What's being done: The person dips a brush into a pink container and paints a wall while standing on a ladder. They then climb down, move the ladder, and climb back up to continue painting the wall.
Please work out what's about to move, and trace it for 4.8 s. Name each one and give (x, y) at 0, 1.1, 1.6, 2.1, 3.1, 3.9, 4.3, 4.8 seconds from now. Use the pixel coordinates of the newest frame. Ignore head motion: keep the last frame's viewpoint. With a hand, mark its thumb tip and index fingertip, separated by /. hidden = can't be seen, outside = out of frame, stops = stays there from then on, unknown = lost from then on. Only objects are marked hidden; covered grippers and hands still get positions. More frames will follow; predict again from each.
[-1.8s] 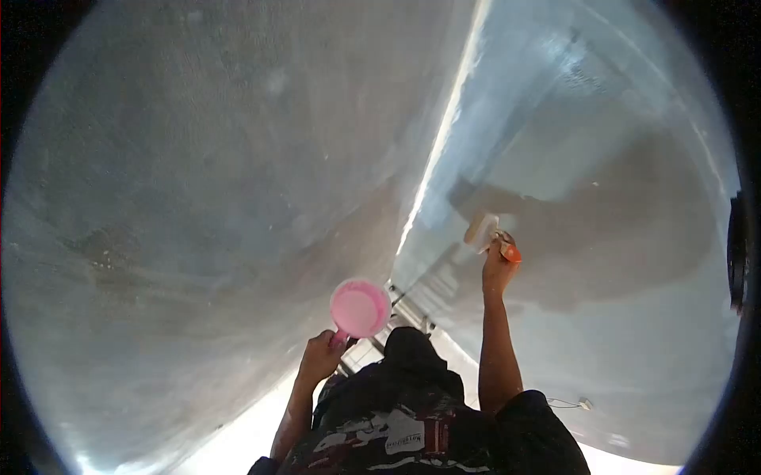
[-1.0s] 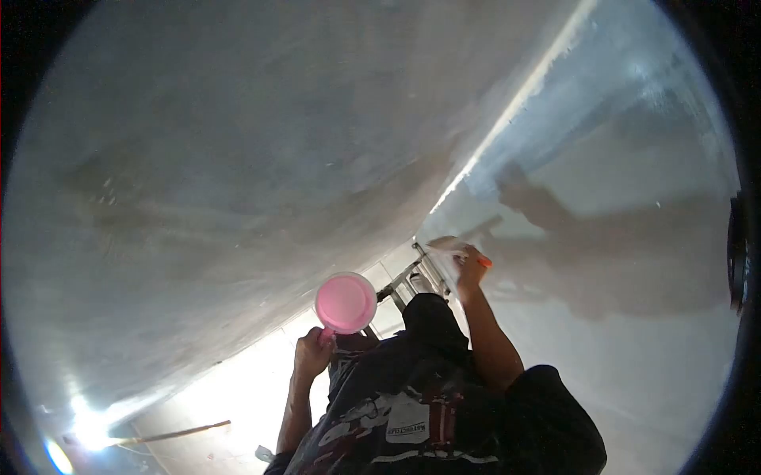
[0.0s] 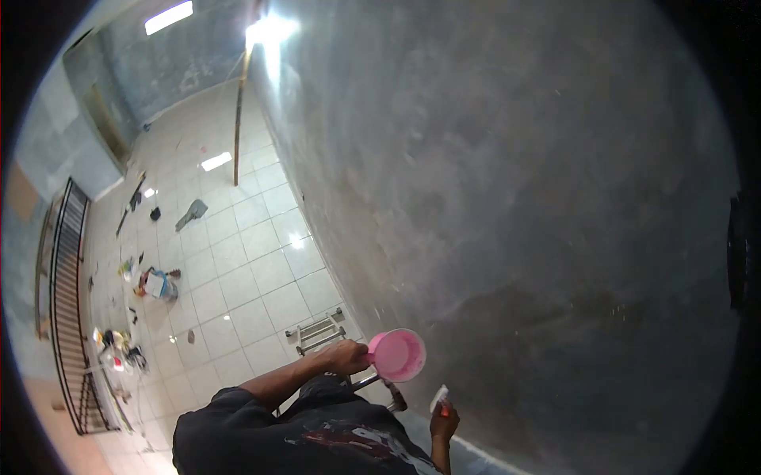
pink plastic dipper: (397, 355) (364, 312) (379, 320) (386, 320) (400, 327) (425, 359) (447, 405) (465, 421)
paintbrush with orange-tipped handle: (441, 400) (434, 309) (437, 316) (434, 312) (411, 325) (446, 388) (459, 438) (463, 460)
left hand: (369, 364)/(360, 360) (341, 336)/(332, 343) (357, 345)/(347, 348) (367, 344)/(358, 345) (383, 355)/(374, 350) (394, 360)/(389, 355) (423, 394)/(417, 388) (442, 407)/(437, 405)
right hand: (439, 404)/(444, 400) (454, 317)/(452, 309) (445, 326)/(448, 318) (443, 319)/(448, 312) (409, 326)/(412, 322) (454, 395)/(454, 392) (454, 454)/(457, 450) (452, 474)/(457, 470)

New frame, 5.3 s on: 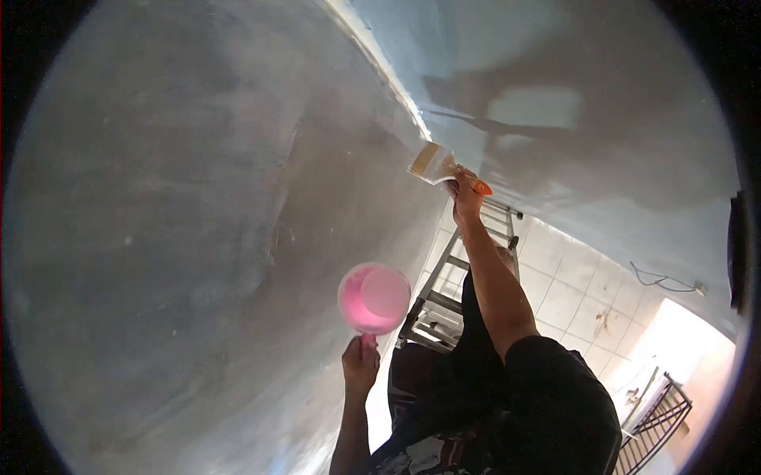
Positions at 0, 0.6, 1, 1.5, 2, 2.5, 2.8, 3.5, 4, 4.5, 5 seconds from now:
pink plastic dipper: (373, 299) (381, 306) (381, 303) (382, 306) (377, 311) (383, 314) (377, 322) stops
paintbrush with orange-tipped handle: (446, 170) (425, 156) (433, 165) (403, 114) (427, 150) (372, 74) (413, 145) (428, 160) (395, 80) (440, 146) (418, 104)
left hand: (371, 340)/(374, 345) (373, 347)/(375, 352) (374, 345)/(374, 348) (374, 348)/(376, 353) (371, 352)/(373, 356) (377, 357)/(378, 360) stops
right hand: (458, 172)/(457, 167) (434, 157)/(435, 152) (437, 163)/(438, 161) (419, 120)/(419, 112) (439, 150)/(439, 145) (398, 67)/(396, 64) (429, 142)/(427, 138) (428, 156)/(430, 154) (412, 79)/(411, 74) (449, 146)/(449, 143) (436, 105)/(438, 99)

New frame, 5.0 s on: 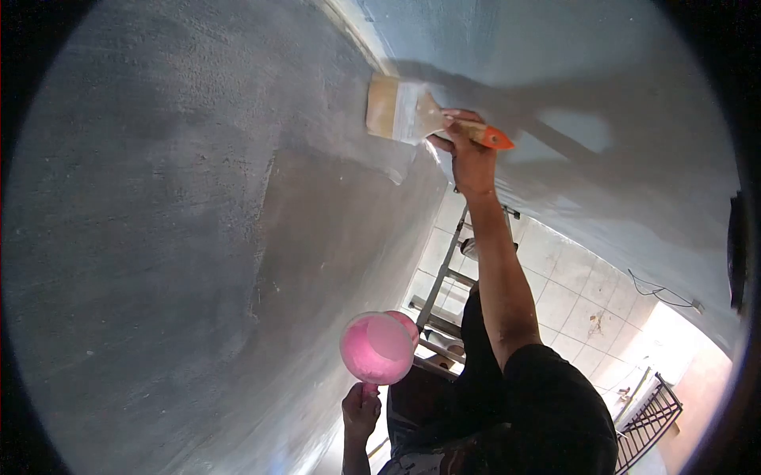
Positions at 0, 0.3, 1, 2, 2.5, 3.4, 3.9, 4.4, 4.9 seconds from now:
pink plastic dipper: (377, 348) (370, 353) (372, 353) (367, 360) (369, 361) (365, 362) (365, 360) (365, 363) (368, 355)
paintbrush with orange-tipped handle: (428, 118) (444, 156) (441, 175) (412, 193) (331, 143) (292, 113) (317, 163) (410, 184) (358, 57)
right hand: (449, 120)/(451, 111) (448, 157)/(449, 152) (451, 181)/(452, 175) (426, 195)/(427, 188) (370, 149)/(367, 133) (355, 125)/(348, 103) (317, 171)/(317, 147) (420, 185)/(420, 174) (414, 59)/(405, 47)

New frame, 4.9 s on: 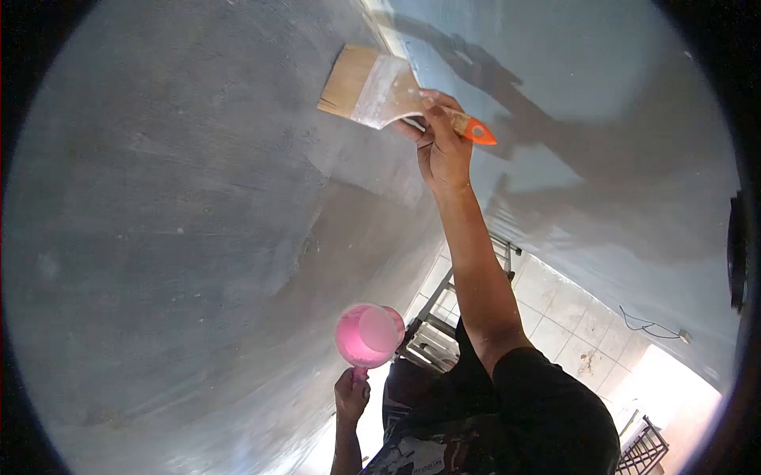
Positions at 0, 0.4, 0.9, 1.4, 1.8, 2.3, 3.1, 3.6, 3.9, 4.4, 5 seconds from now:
pink plastic dipper: (367, 336) (368, 337) (370, 333) (368, 332) (370, 335) (368, 337) (367, 337) (368, 340) (372, 333) (398, 295) (448, 269)
paintbrush with orange-tipped handle: (398, 97) (445, 191) (439, 164) (450, 174) (438, 137) (451, 187) (438, 144) (417, 200) (359, 164) (523, 242) (485, 289)
left hand: (363, 373)/(365, 376) (364, 372)/(366, 376) (364, 369)/(366, 373) (361, 366)/(363, 372) (363, 373)/(366, 375) (361, 372)/(364, 376) (361, 375)/(365, 379) (364, 377)/(363, 379) (368, 372)/(369, 378) (386, 340)/(382, 340) (429, 324)/(416, 317)
right hand: (431, 103)/(427, 95) (448, 192)/(448, 187) (442, 162)/(443, 159) (452, 174)/(452, 171) (443, 136)/(443, 132) (453, 191)/(454, 187) (459, 154)/(459, 147) (419, 201)/(419, 196) (395, 177)/(389, 165) (555, 263)/(565, 232) (492, 294)/(491, 278)

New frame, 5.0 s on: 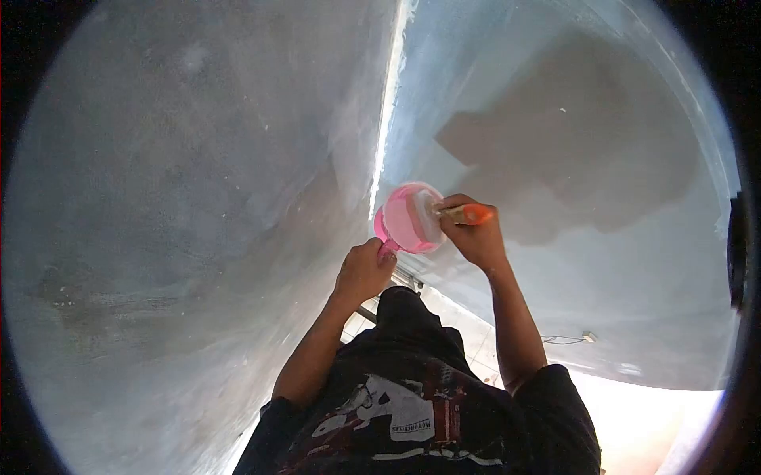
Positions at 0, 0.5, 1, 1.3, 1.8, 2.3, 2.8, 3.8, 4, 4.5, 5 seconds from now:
pink plastic dipper: (408, 218) (428, 214) (464, 217) (474, 225) (481, 210) (479, 203) (480, 218) (450, 218) (446, 222) (438, 218) (428, 223)
paintbrush with orange-tipped handle: (440, 215) (450, 207) (503, 220) (514, 234) (516, 234) (527, 230) (701, 281) (717, 291) (686, 307) (715, 302) (715, 308)
left hand: (392, 257)/(380, 255) (410, 252)/(397, 250) (433, 243)/(423, 249) (446, 239)/(439, 247) (453, 229)/(444, 236) (449, 224)/(442, 232) (452, 229)/(442, 237) (425, 228)/(417, 235) (423, 232)/(414, 239) (414, 226)/(405, 234) (407, 229)/(399, 238)
right hand: (444, 216)/(443, 209) (452, 205)/(452, 202) (516, 220)/(513, 216) (528, 246)/(524, 238) (530, 249)/(525, 239) (535, 246)/(533, 237) (697, 294)/(701, 286) (716, 302)/(713, 303) (690, 316)/(687, 320) (719, 309)/(713, 316) (718, 317)/(713, 319)

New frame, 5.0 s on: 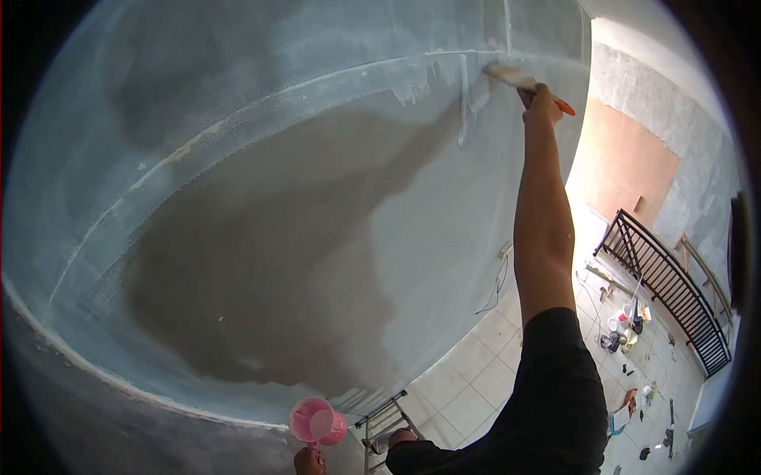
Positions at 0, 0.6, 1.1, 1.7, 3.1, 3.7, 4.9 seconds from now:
pink plastic dipper: (316, 423) (314, 426) (312, 433) (304, 439) (336, 435) (348, 424) (376, 412)
paintbrush with orange-tipped handle: (524, 84) (498, 175) (490, 120) (508, 92) (462, 237) (465, 276) (386, 407)
left hand: (313, 446)/(319, 455) (314, 451)/(318, 460) (312, 456)/(318, 465) (305, 464)/(310, 471) (333, 460)/(336, 468) (344, 450)/(348, 459) (384, 440)/(377, 443)
right hand: (535, 81)/(535, 89) (505, 169)/(510, 174) (502, 122)/(500, 117) (525, 104)/(520, 99) (467, 232)/(469, 232) (472, 269)/(473, 269) (387, 407)/(385, 402)

